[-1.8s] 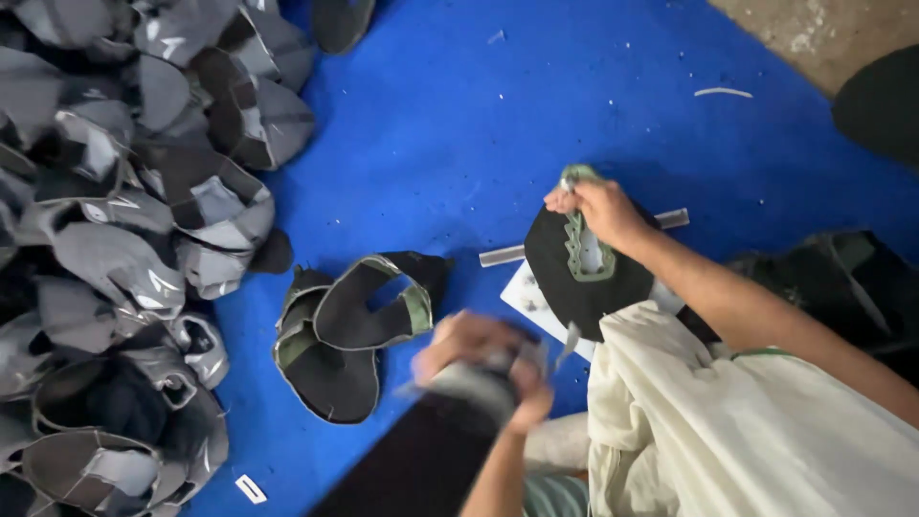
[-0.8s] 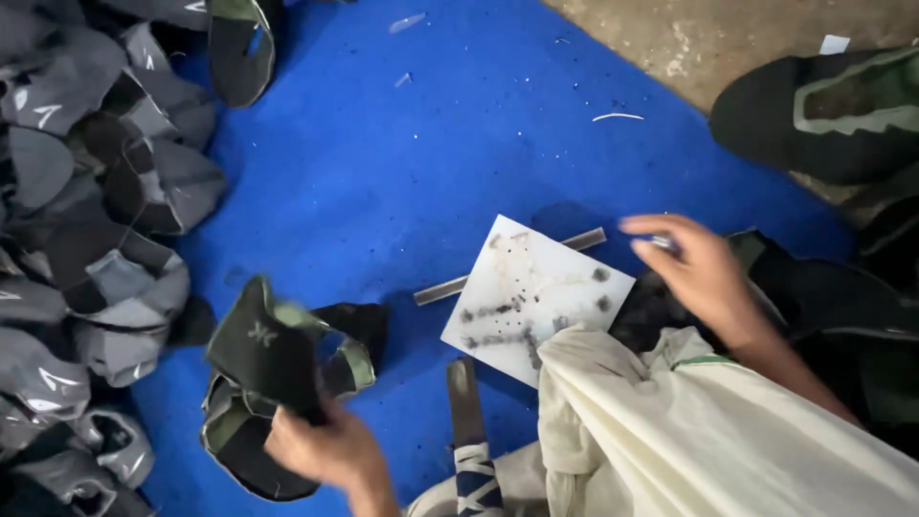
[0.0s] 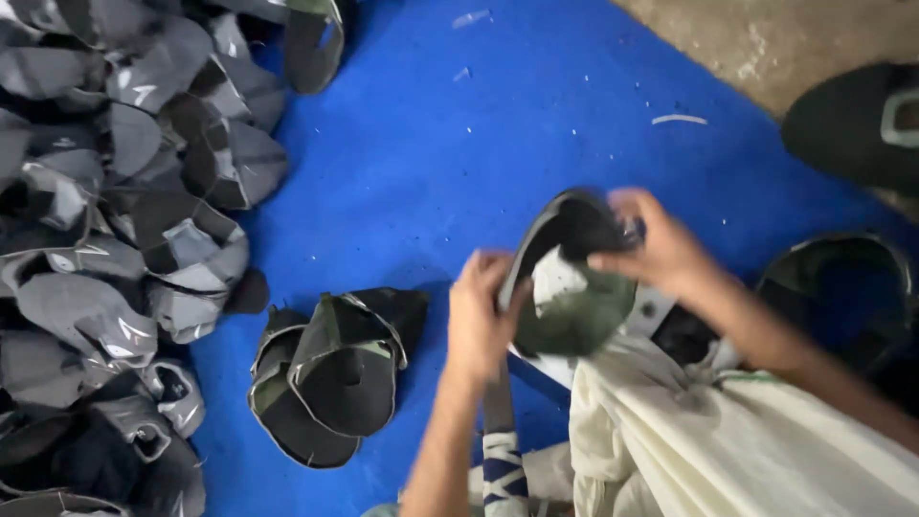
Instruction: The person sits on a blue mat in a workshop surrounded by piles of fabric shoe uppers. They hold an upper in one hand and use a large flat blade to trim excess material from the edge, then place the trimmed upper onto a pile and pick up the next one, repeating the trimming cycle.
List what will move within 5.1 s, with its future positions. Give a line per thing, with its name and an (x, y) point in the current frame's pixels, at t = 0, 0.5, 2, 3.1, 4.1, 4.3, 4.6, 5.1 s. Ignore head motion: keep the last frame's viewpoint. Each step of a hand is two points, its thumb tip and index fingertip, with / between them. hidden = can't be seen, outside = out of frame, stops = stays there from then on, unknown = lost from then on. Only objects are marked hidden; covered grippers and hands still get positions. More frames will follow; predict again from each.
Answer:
flat metal blade with wrapped handle: (500, 431) (500, 431) (532, 372) (522, 359) (473, 419) (542, 334) (426, 315) (502, 370)
small metal hole punch: (632, 230) hidden (570, 297) (598, 219) (566, 234) (576, 216) (563, 200) (627, 184)
left hand: (521, 286)/(518, 266) (523, 347)/(545, 319) (574, 409)/(536, 380) (560, 420)/(535, 408) (547, 368)/(513, 364) (572, 393)/(536, 370) (521, 383)/(485, 367) (546, 433)/(518, 425)
right hand: (596, 261)/(613, 204) (634, 309)/(588, 283) (571, 295)/(555, 286) (578, 229)/(569, 239) (557, 232)/(550, 231) (572, 205)/(565, 206) (558, 201)/(556, 207) (614, 184)/(605, 198)

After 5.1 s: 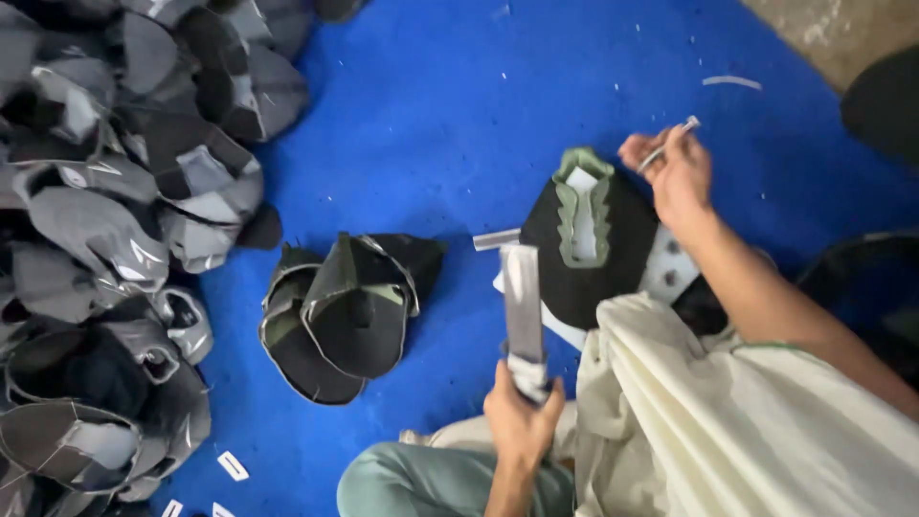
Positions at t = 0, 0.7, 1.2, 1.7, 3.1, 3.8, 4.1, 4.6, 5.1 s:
flat metal blade with wrapped handle: (524, 319) (528, 333) (409, 482) (466, 286) (397, 440) (511, 376) stops
small metal hole punch: (668, 144) (560, 252) (562, 212) (568, 197) (568, 156) (665, 167) (694, 162) outside (650, 267)
black shoe upper with green trim: (586, 240) (586, 240) (586, 240) (586, 240) (586, 240) (592, 230) (440, 175) (345, 389) (345, 389)
black shoe upper with green trim: (862, 294) (862, 294) (862, 294) (862, 294) (862, 294) (862, 294) (862, 294) (904, 250) (564, 261)
left hand: (560, 385)/(531, 376) (561, 356)/(529, 350) (537, 405)/(465, 376) (548, 357)/(509, 346) (536, 315)/(472, 297) (557, 260)/(522, 250) (450, 236)/(413, 229) (481, 319)/(468, 297) (529, 256)/(511, 243)
right hand: (654, 143)/(642, 157) (559, 249)/(548, 247) (556, 226)/(551, 231) (558, 198)/(554, 206) (560, 166)/(558, 170) (643, 172)/(640, 165) (674, 159)/(660, 157) outside (613, 274)/(616, 233)

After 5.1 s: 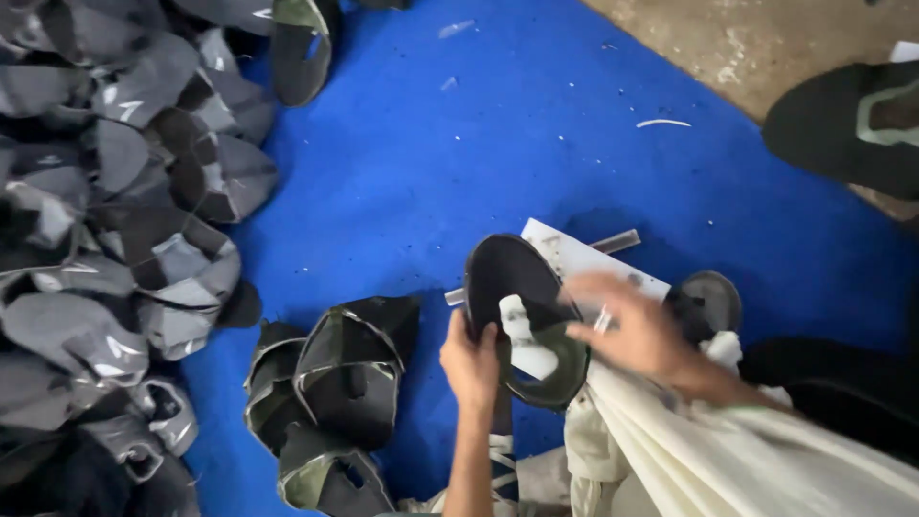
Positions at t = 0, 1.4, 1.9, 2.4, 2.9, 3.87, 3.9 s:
flat metal blade with wrapped handle: (501, 438) (501, 438) (501, 438) (498, 429) (436, 511) (526, 353) (517, 355)
small metal hole punch: (603, 320) (618, 255) (660, 229) (570, 269) (563, 294) (580, 247) (578, 235)
black shoe upper with green trim: (528, 319) (548, 289) stops
left hand: (494, 318)/(476, 308) (532, 382)/(519, 359) (499, 306)/(468, 283) (524, 484)/(485, 457) (550, 457)/(501, 423) (559, 418)/(532, 408) (555, 423)/(529, 414)
right hand: (571, 331)/(566, 292) (617, 263)/(597, 257) (641, 240)/(637, 226) (563, 276)/(560, 275) (559, 297)/(543, 286) (570, 245)/(562, 252) (573, 231)/(565, 241)

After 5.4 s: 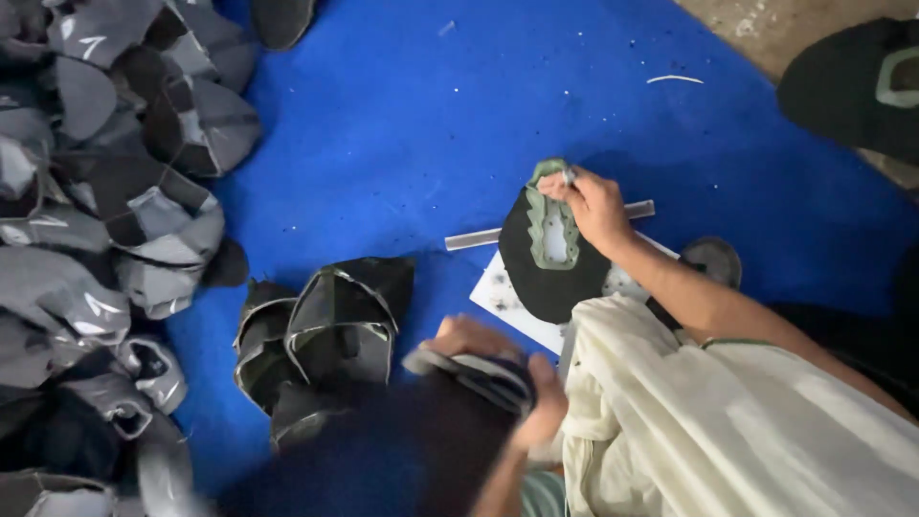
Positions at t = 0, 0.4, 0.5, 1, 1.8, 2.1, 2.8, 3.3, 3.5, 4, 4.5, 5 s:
flat metal blade with wrapped handle: (402, 452) (519, 315) (493, 334) (504, 352) (489, 294) (477, 390) (520, 259) (449, 415) (484, 314) (491, 351) (497, 386) (497, 386)
small metal hole punch: (569, 180) (606, 153) (547, 208) (535, 263) (542, 183) (537, 218) (536, 195) (535, 178) (553, 167) (612, 176) (883, 96) (637, 277)
black shoe upper with green trim: (557, 244) (557, 244) (557, 244) (557, 244) (557, 244) (557, 244) (557, 244) (557, 244) (557, 244) (563, 210) (448, 300) (291, 423)
black shoe upper with green trim: (859, 86) (859, 86) (859, 86) (859, 86) (859, 86) (859, 86) (859, 86) (859, 86) (859, 86) (859, 86) (901, 80) (560, 301)
left hand: (543, 348)/(500, 336) (549, 373)/(522, 362) (537, 395)/(512, 382) (542, 366)/(507, 343) (539, 357)/(506, 344) (537, 345)/(498, 328) (543, 325)/(514, 320) (534, 299)/(504, 310) (529, 381)/(500, 369) (546, 217)/(507, 204) unknown
right hand: (562, 182)/(559, 187) (599, 152)/(589, 163) (551, 201)/(541, 203) (537, 258)/(520, 252) (535, 186)/(528, 199) (529, 220)/(526, 217) (537, 207)/(531, 200) (531, 188)/(535, 182) (552, 177)/(547, 177) (605, 182)/(601, 181) (862, 116)/(882, 104) (612, 302)/(581, 263)

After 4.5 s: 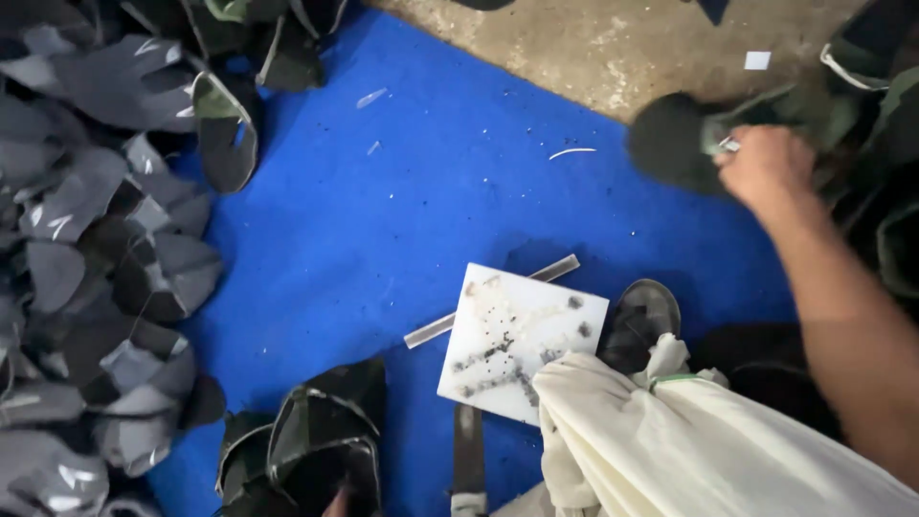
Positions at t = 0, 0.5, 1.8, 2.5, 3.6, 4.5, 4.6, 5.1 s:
flat metal blade with wrapped handle: (468, 467) (468, 467) (467, 471) (447, 502) (375, 439) (425, 516) (479, 356) outside
small metal hole punch: (729, 145) (556, 355) (496, 304) (504, 348) (488, 287) (482, 285) (481, 282) (474, 267)
black shoe upper with green trim: (394, 405) outside stops
black shoe upper with green trim: (725, 141) (493, 391) (477, 338) stops
right hand: (719, 164)/(732, 150) (540, 383)/(507, 350) (497, 315)/(492, 317) (497, 343)/(484, 344) (486, 282)/(482, 288) (481, 289)/(473, 286) (486, 293)/(473, 285) (475, 275)/(468, 275)

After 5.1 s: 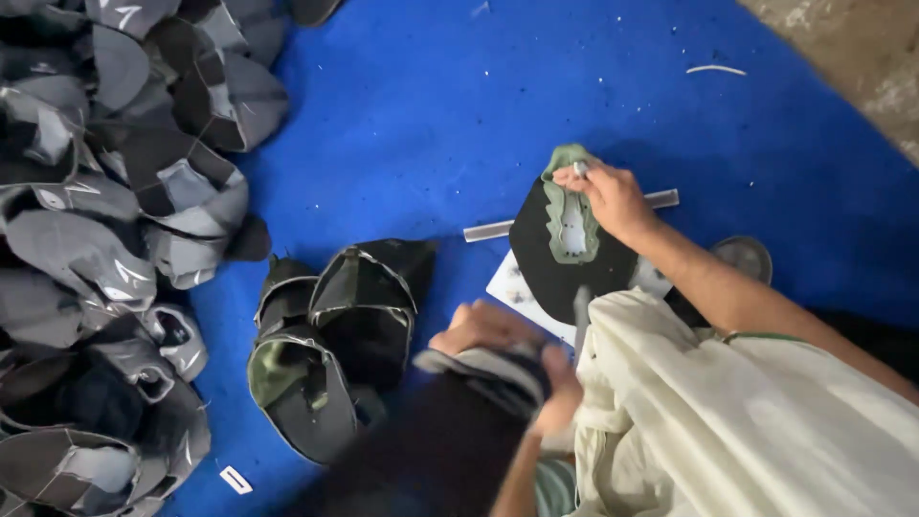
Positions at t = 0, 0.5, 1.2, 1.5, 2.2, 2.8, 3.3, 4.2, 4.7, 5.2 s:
flat metal blade with wrapped handle: (431, 438) (506, 324) (522, 314) (425, 325) (425, 435) (425, 461) (455, 269) (557, 362) stops
small metal hole punch: (580, 171) (564, 196) (561, 224) (549, 211) (548, 198) (550, 184) (557, 157) (626, 156) (869, 104) hidden
black shoe upper with green trim: (574, 238) (574, 238) (574, 238) (574, 238) (574, 238) (574, 238) (574, 238) (567, 198) (426, 310) (263, 437)
black shoe upper with green trim: hidden hidden hidden hidden hidden hidden hidden hidden outside (884, 100)
left hand: (561, 338)/(513, 330) (547, 385)/(518, 379) (551, 372)/(526, 367) (521, 382)/(482, 372) (532, 352)/(492, 347) (523, 347)/(465, 343) (531, 334)/(488, 324) (547, 212)/(508, 207) unknown
right hand: (579, 180)/(570, 179) (563, 187)/(556, 191) (556, 226)/(544, 225) (543, 217)/(536, 220) (545, 207)/(536, 207) (548, 192)/(542, 197) (550, 154)/(546, 166) (620, 155)/(608, 160) (854, 120)/(867, 89) (895, 115)/(903, 102)

